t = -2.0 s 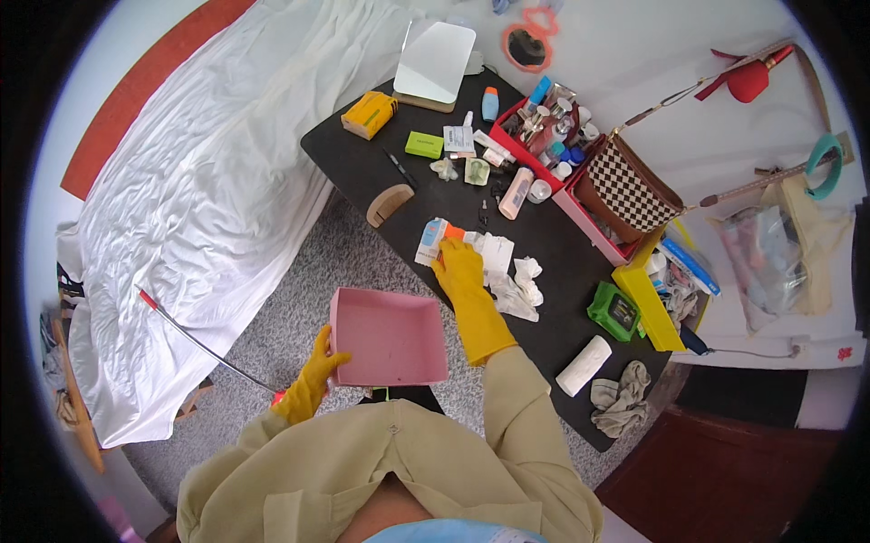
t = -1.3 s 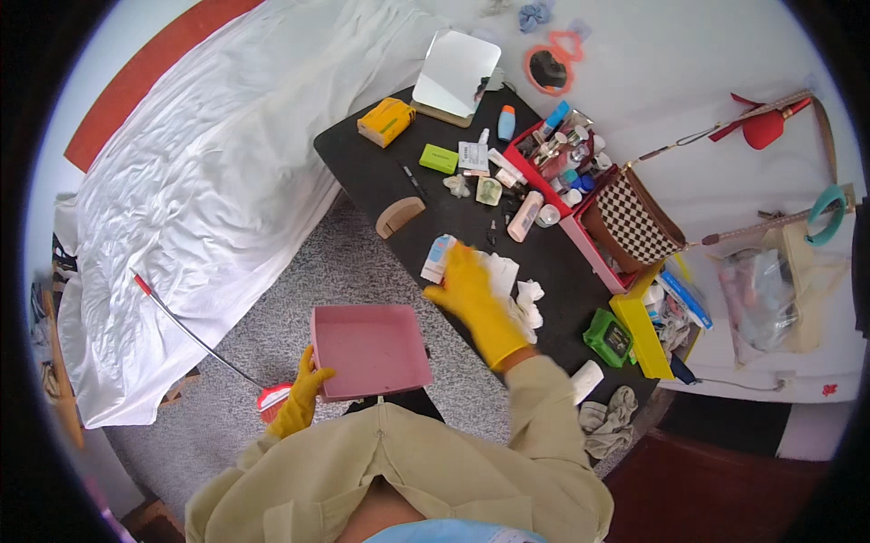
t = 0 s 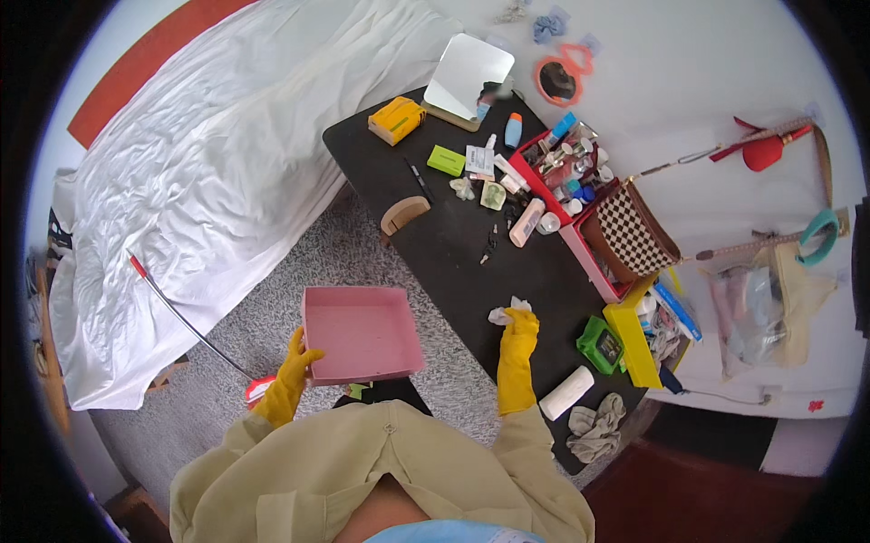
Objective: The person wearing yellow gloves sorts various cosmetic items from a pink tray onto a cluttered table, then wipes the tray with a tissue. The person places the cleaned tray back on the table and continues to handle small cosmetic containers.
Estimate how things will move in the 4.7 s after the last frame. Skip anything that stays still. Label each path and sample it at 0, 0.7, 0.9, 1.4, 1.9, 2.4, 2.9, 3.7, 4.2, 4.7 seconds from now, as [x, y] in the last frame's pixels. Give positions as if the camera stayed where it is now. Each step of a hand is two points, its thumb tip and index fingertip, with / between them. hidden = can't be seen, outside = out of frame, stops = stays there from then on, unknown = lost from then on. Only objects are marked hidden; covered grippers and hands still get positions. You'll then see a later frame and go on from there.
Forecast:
pink tray: [360, 335] [358, 341] [362, 340] [373, 332] [371, 334] [369, 333] [373, 331] [359, 349] [375, 318] [373, 324]
crumpled white tissue: [508, 312] [462, 176] [437, 186] [438, 302] [459, 199] [429, 167] [441, 219] [433, 186] [419, 247] [441, 224]
small lime green box: [446, 160] [446, 160] [446, 160] [446, 160] [446, 160] [440, 152] [449, 195] [455, 150] stops
left hand: [320, 355]/[303, 328] [322, 368]/[304, 346] [325, 364]/[306, 343] [335, 357]/[319, 334] [331, 361]/[313, 336] [328, 359]/[311, 333] [334, 356]/[317, 335] [325, 378]/[306, 354] [333, 342]/[317, 318] [331, 346]/[316, 321]
right hand: [503, 312]/[508, 299] [468, 180]/[466, 166] [447, 193]/[440, 180] [447, 301]/[440, 289] [463, 207]/[467, 202] [439, 173]/[439, 168] [453, 222]/[452, 211] [443, 198]/[435, 185] [430, 250]/[430, 243] [444, 228]/[452, 224]

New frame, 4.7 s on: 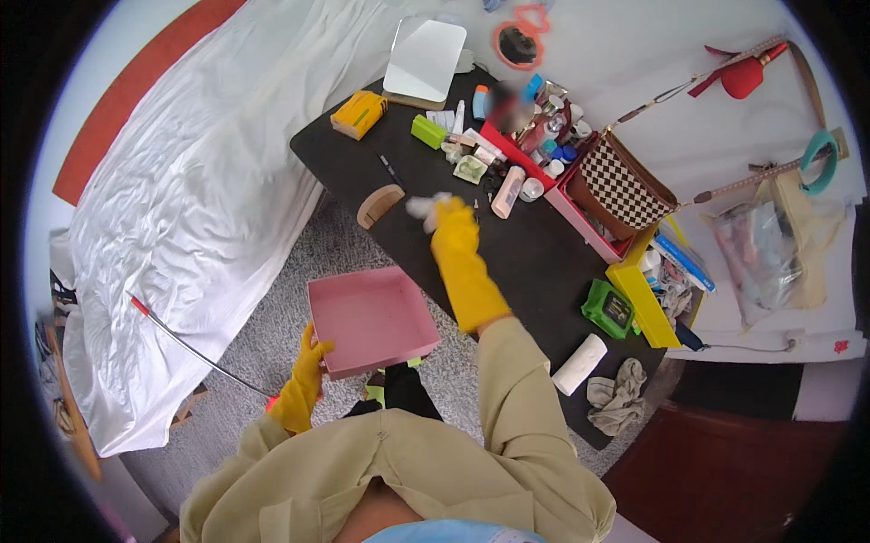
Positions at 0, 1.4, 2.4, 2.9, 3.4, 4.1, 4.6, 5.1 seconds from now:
pink tray: [371, 320] [391, 344] [405, 342] [408, 352] [397, 344] [393, 344] [403, 344] [397, 330]
crumpled white tissue: [426, 209] [439, 278] [504, 254] [468, 269] [467, 307] [563, 273] [540, 304] [534, 285]
left hand: [330, 347]/[315, 324] [347, 367]/[334, 338] [361, 357]/[349, 330] [365, 365]/[354, 336] [357, 355]/[344, 329] [352, 360]/[342, 334] [356, 353]/[351, 321] [346, 344]/[338, 311]
right hand: [431, 213]/[440, 208] [449, 286]/[447, 267] [512, 259]/[515, 250] [486, 275]/[482, 260] [493, 300]/[495, 282] [559, 282]/[574, 271] [535, 323]/[541, 312] [530, 294]/[531, 285]

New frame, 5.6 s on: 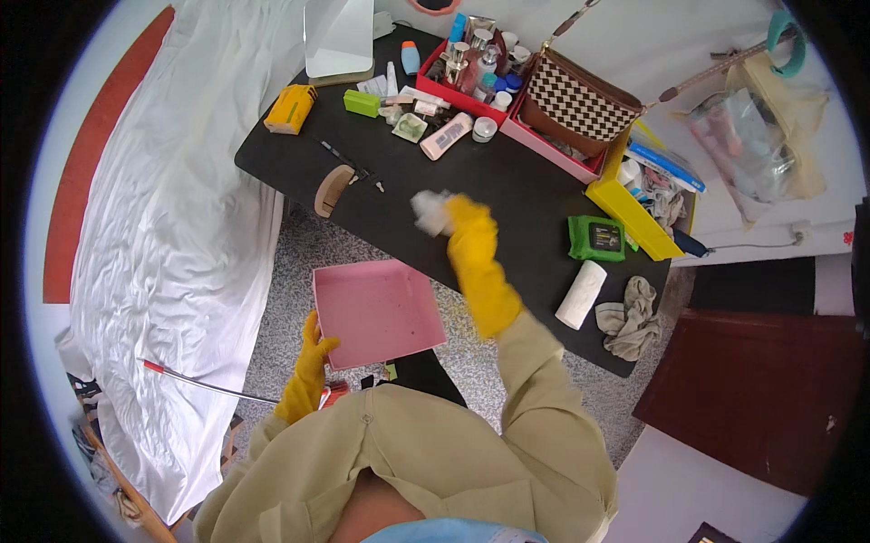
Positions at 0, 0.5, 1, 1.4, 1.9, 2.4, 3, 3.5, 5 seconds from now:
pink tray: [378, 314] [364, 304] [383, 311] [399, 314] [389, 322] [400, 315] [394, 314] [362, 320] [639, 470]
crumpled white tissue: [431, 212] [385, 279] [414, 274] [554, 217] [595, 213] [474, 263] [421, 282] [384, 284] [642, 429]
green wet wipes pack: [597, 239] [597, 239] [597, 239] [604, 241] [621, 252] stops
white paper roll: [580, 295] [580, 295] [580, 295] [580, 295] [604, 288] [584, 296] stops
left hand: [336, 342]/[317, 310] [334, 335]/[315, 308] [346, 331]/[332, 305] [358, 326]/[347, 297] [348, 339]/[335, 310] [358, 332]/[348, 304] [357, 337]/[344, 305] [332, 356]/[310, 321] [625, 465]/[642, 433]
right hand: [443, 216]/[448, 207] [403, 268]/[397, 258] [424, 266]/[423, 262] [562, 221]/[563, 209] [566, 193]/[571, 190] [488, 267]/[485, 258] [438, 283]/[431, 276] [392, 282]/[396, 267] [627, 433]/[633, 422]

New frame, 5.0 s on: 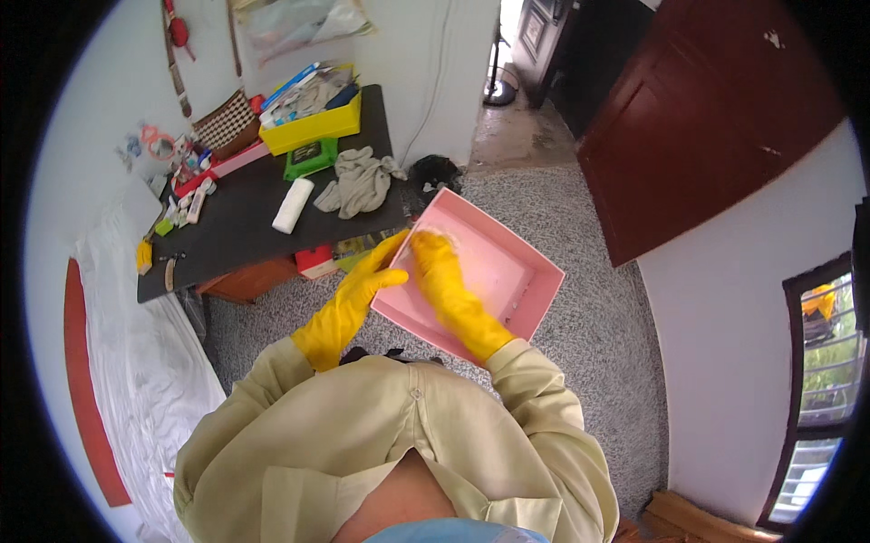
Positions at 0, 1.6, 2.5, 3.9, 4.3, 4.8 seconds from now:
pink tray: [470, 276] [556, 97] [589, 38] [542, 100] [571, 59] [570, 34]
crumpled white tissue: [435, 238] [513, 93] [603, 87] [598, 133] [588, 65] [565, 52]
left hand: [401, 280]/[406, 237] [528, 94]/[511, 77] [569, 45]/[590, 35] [529, 104]/[540, 95] [550, 54]/[540, 41] [551, 34]/[533, 19]
right hand: [410, 254]/[408, 241] [506, 100]/[498, 98] [609, 79]/[609, 75] [604, 135]/[603, 135] [588, 73]/[586, 65] [558, 56]/[554, 51]

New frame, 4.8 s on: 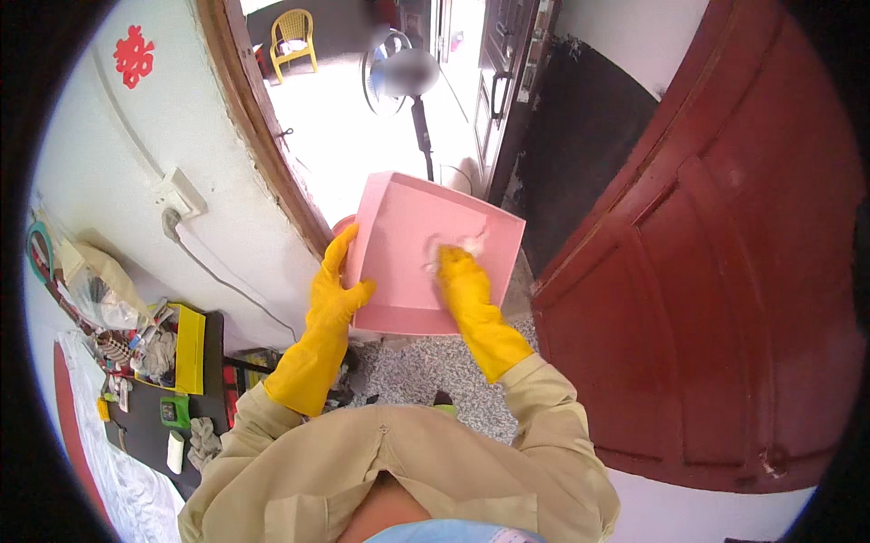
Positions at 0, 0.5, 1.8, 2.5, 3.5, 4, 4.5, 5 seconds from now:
pink tray: [432, 254] [418, 270] [458, 228] [433, 220] [421, 291] [384, 282] [399, 271] [410, 277]
crumpled white tissue: [455, 248] [450, 237] hidden [447, 217] [356, 253] [417, 297] [401, 305] [451, 268]
left hand: [371, 288]/[352, 232] [349, 304]/[338, 243] [389, 283]/[393, 224] [353, 259]/[331, 207] [333, 318]/[328, 259] [311, 328]/[297, 270] [325, 312]/[317, 262] [343, 315]/[334, 267]
right hand: [437, 266]/[435, 248] [453, 253]/[466, 247] [379, 284]/[368, 272] [467, 223]/[470, 192] [370, 240]/[355, 212] [447, 249]/[455, 222] [409, 323]/[400, 290] [456, 255]/[463, 239]

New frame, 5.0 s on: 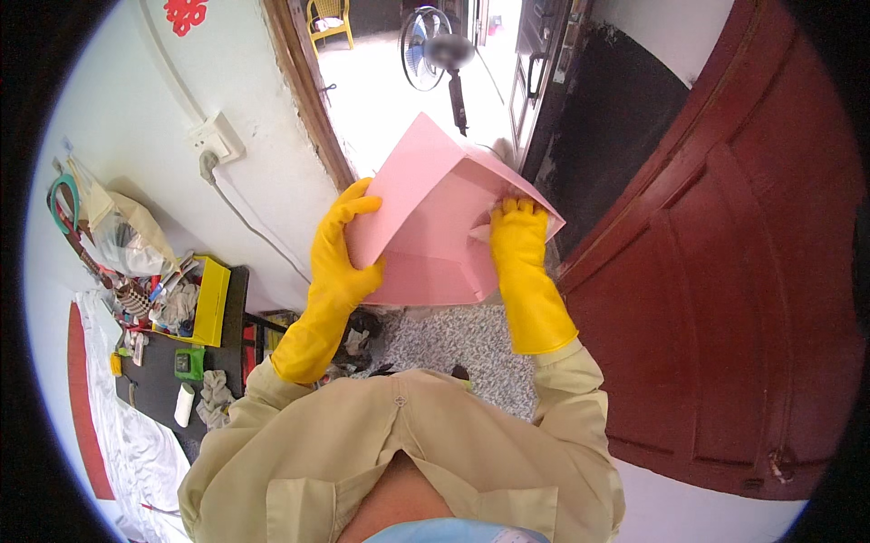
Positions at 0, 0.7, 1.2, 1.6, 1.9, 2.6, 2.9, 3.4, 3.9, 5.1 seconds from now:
pink tray: [449, 220] [465, 208] [455, 219] [335, 298] [200, 403] [241, 482] [282, 445] [329, 421] [338, 416] [320, 404]
crumpled white tissue: [487, 228] [436, 253] [457, 246] [392, 318] [427, 371] [296, 389] [260, 371] [300, 343] hidden [313, 453]
left hand: [378, 253]/[375, 203] [400, 252]/[384, 203] [388, 279]/[372, 234] [308, 382]/[279, 366] [203, 470]/[170, 461] [260, 537]/[223, 532] [282, 524]/[238, 502] [311, 505]/[262, 474] [312, 495]/[266, 458] [287, 481]/[241, 452]
right hand: [493, 216]/[500, 201] [427, 258]/[437, 250] [438, 264]/[438, 251] [401, 337]/[407, 329] [427, 376]/[427, 357] [304, 388]/[294, 374] [264, 378]/[245, 366] [300, 344]/[291, 337] [261, 398]/[243, 391] [322, 449]/[302, 449]

